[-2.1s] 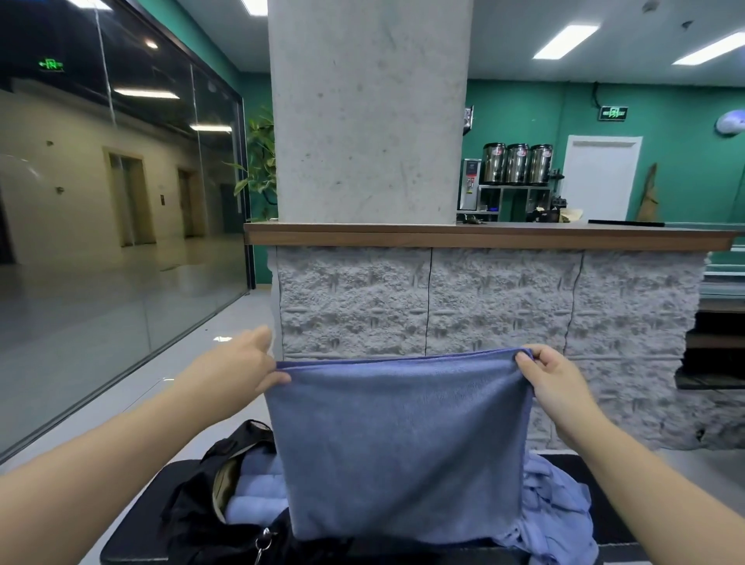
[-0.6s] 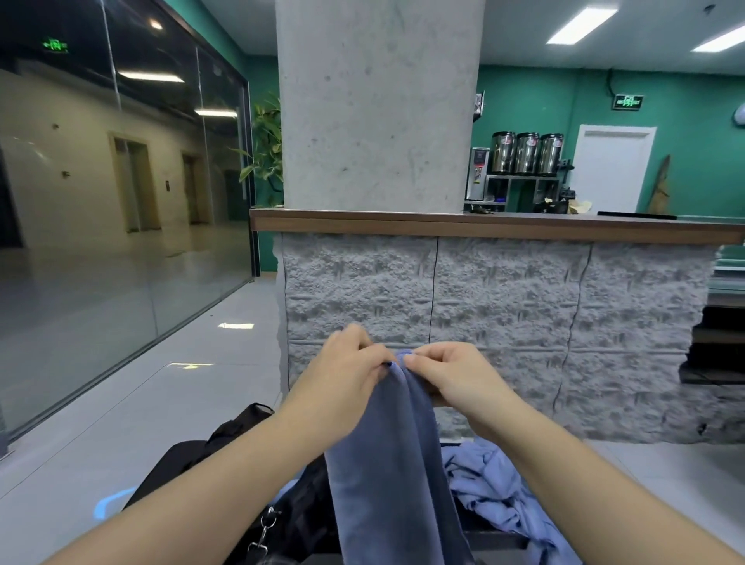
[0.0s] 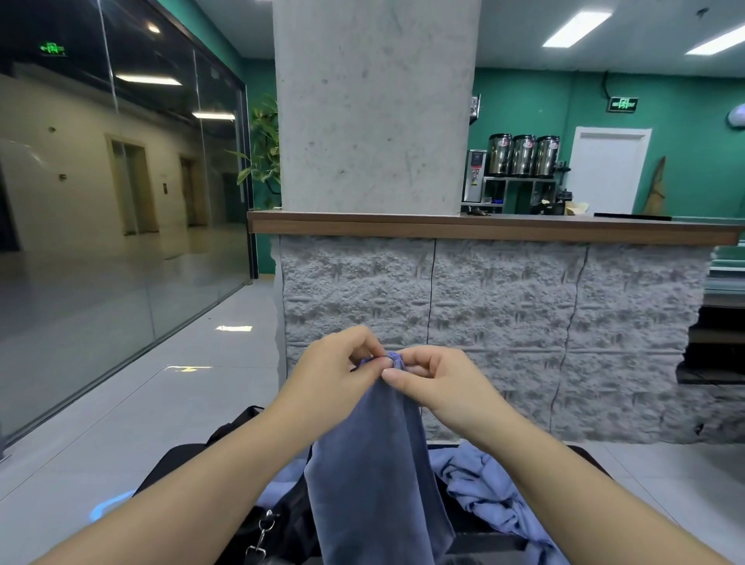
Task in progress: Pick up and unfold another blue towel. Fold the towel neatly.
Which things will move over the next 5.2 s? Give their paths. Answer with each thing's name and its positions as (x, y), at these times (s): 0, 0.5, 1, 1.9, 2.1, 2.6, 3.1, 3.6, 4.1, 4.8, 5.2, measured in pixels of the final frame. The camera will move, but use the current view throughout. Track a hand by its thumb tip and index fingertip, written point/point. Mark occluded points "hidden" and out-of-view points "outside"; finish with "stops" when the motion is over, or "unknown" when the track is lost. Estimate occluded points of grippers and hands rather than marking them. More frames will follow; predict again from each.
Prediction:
blue towel: (375, 472) (422, 462) (425, 465) (416, 466) (400, 474) (388, 461) (384, 480) (379, 476) (380, 483) stops
left hand: (389, 356)/(388, 360) (380, 421)/(338, 425) (362, 412)/(361, 417) (355, 385)/(359, 386) (365, 399)/(370, 397) (342, 411)/(338, 410) (348, 427)/(360, 417) (353, 419)/(348, 420) (370, 450)/(370, 437) outside/(368, 522) outside/(357, 521)
right hand: (382, 369)/(375, 372) (435, 360)/(426, 363) (442, 350)/(430, 353) (461, 367)/(453, 374) (458, 373)/(452, 379) (441, 398)/(436, 402) (430, 431)/(426, 431) (415, 427)/(413, 427) (407, 455)/(411, 446) (412, 521)/(417, 522) (414, 515)/(418, 509)

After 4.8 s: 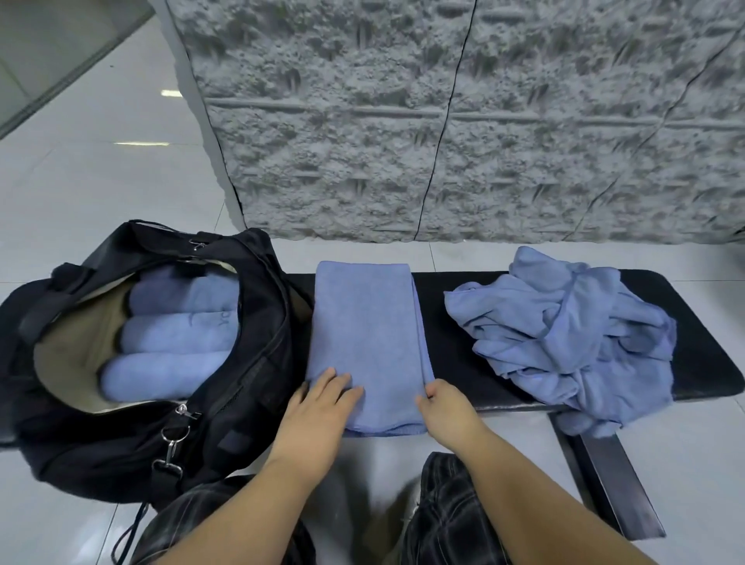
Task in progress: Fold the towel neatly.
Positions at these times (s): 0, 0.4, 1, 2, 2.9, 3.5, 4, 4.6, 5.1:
blue towel: (369, 347) (369, 349) (369, 348) (371, 339) (371, 332) (373, 344) (375, 351) (379, 357) (382, 346)
left hand: (315, 464)/(353, 401) (311, 462)/(335, 400) (312, 458)/(341, 415) (323, 404)/(338, 378) (331, 414)/(340, 396) (338, 414)/(352, 399) (351, 414)/(356, 398) (358, 422)/(364, 394) (362, 367)/(375, 359)
right hand: (420, 395)/(430, 404) (424, 388)/(430, 380) (435, 371)/(421, 360) (416, 387)/(413, 385) (415, 380)/(408, 369) (423, 389)/(408, 374) (411, 390)/(407, 386) (415, 368)/(423, 367) (409, 372)/(408, 354)

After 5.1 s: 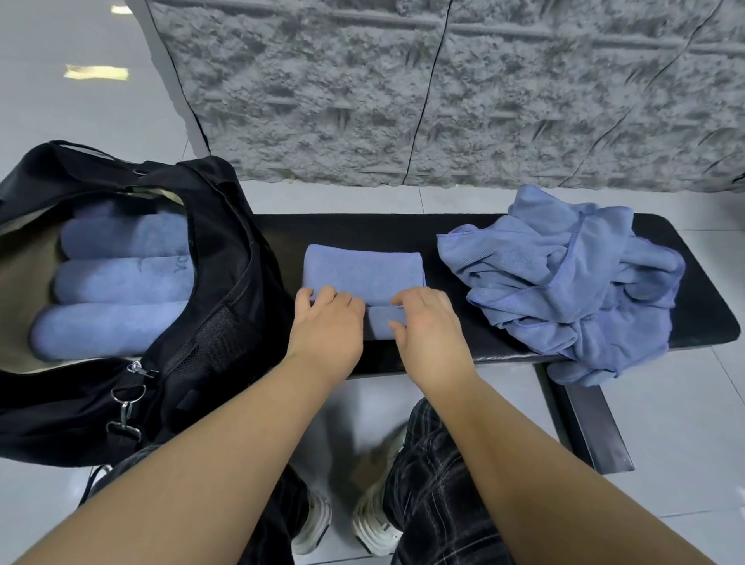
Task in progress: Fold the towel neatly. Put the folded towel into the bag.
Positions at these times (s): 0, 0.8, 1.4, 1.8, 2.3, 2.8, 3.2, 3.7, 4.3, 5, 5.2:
blue towel: (367, 295) (360, 267) (365, 246) (360, 267) (221, 259) (60, 261) (64, 257) (47, 250) outside (77, 368) (93, 381)
black duffel bag: (122, 301) (122, 301) (122, 301) (122, 301) (122, 301) (135, 314) (158, 309) (163, 311) (139, 310) (130, 310) (129, 308)
left hand: (345, 318)/(359, 309) (343, 306)/(361, 271) (355, 263)/(360, 225) (371, 280)/(329, 259) (282, 264)/(205, 182) (126, 371)/(102, 338) (98, 400)/(94, 370) (149, 376)/(141, 341) (104, 401)/(69, 417) (60, 415)/(23, 431) (77, 406)/(31, 434)
right hand: (397, 323)/(396, 304) (396, 282)/(385, 261) (376, 267)/(382, 239) (374, 308)/(395, 296) (269, 329)/(264, 247) (63, 289)/(116, 227) (85, 286)/(133, 231) (66, 289)/(113, 240) (32, 355)/(65, 297) (164, 367)/(142, 319) (151, 378)/(141, 350)

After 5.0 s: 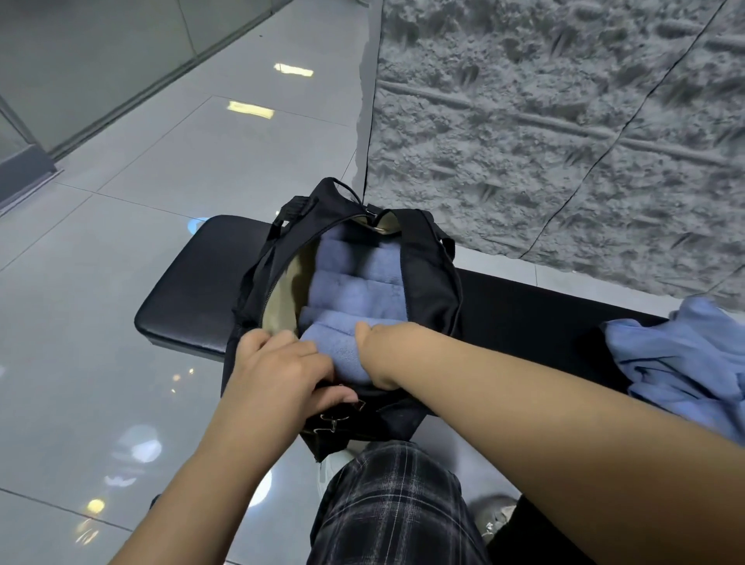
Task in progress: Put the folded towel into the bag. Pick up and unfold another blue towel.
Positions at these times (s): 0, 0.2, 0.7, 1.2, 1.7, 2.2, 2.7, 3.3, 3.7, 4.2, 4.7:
blue towel: (338, 352) (343, 365) (352, 361) (359, 363) (359, 363) (359, 363) (359, 363) (359, 363) (359, 363) (359, 363) hidden
blue towel: (678, 368) (678, 368) (678, 368) (678, 368) (678, 368) (678, 368) (684, 379) (562, 373) (564, 365) outside outside
black duffel bag: (343, 315) (343, 313) (345, 314) (343, 314) (334, 310) (316, 299) stops
left hand: (361, 385)/(318, 388) (369, 383)/(323, 393) (360, 377)/(344, 405) (386, 393)/(356, 380) (458, 352)/(441, 328) (565, 379)/(545, 334) (561, 409)/(543, 371) (571, 360)/(568, 368) (680, 383)/(727, 393) unknown
right hand: (383, 370)/(364, 326) (370, 376)/(358, 350) (376, 370)/(376, 349) (402, 353)/(401, 343) (463, 338)/(457, 305) (661, 369)/(690, 345) (713, 393)/(739, 390) (559, 457)/(525, 419) (673, 432)/(708, 357) unknown

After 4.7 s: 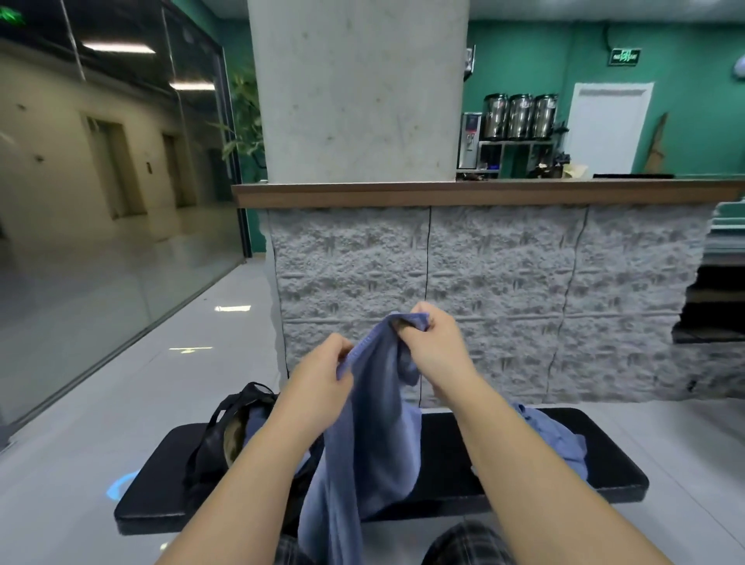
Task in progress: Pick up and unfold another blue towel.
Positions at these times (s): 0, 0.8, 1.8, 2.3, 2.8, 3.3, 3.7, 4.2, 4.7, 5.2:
blue towel: (367, 437) (357, 455) (385, 425) (368, 457) (382, 460) (350, 458) (361, 455) (368, 442) (399, 410) (400, 410)
left hand: (345, 365)/(351, 368) (346, 362)/(365, 353) (334, 370)/(337, 349) (371, 351)/(364, 366) (368, 352)/(364, 363) (370, 342)/(366, 349) (365, 337)/(358, 345) (363, 334)/(360, 338) (340, 379)/(323, 392) (294, 361)/(281, 373)
right hand: (399, 324)/(418, 330) (383, 377)/(377, 384) (429, 355)/(442, 362) (384, 355)/(366, 370) (387, 349)/(372, 364) (374, 346)/(351, 352) (371, 342)/(344, 348) (385, 324)/(378, 327) (454, 283)/(444, 290) (483, 278)/(474, 286)

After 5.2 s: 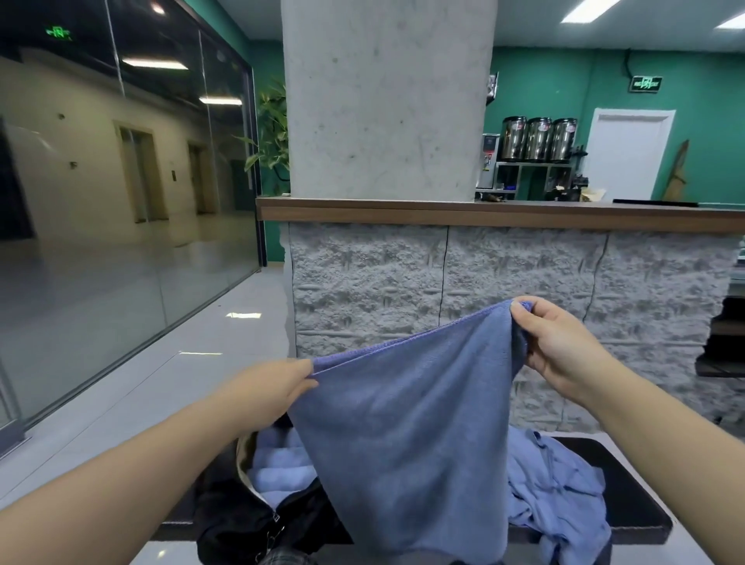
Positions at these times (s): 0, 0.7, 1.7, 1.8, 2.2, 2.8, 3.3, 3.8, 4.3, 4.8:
blue towel: (417, 431) (412, 424) (416, 423) (408, 424) (401, 446) (386, 464) (385, 464) (376, 459) (429, 450) (438, 451)
left hand: (315, 377)/(302, 387) (297, 336)/(294, 357) (283, 343)/(271, 358) (280, 345)/(265, 357) (280, 353)/(289, 349) (380, 359)/(401, 351) (395, 353)/(393, 350) (393, 352)/(390, 348) (370, 414)/(337, 427) (342, 412)/(337, 422)
right hand: (507, 303)/(498, 311) (522, 315)/(516, 322) (520, 324)/(516, 328) (520, 327)/(516, 331) (512, 353)/(512, 365) (412, 338)/(406, 355) (394, 350)/(382, 362) (390, 361)/(389, 356) (445, 356)/(441, 355) (437, 353)/(434, 354)

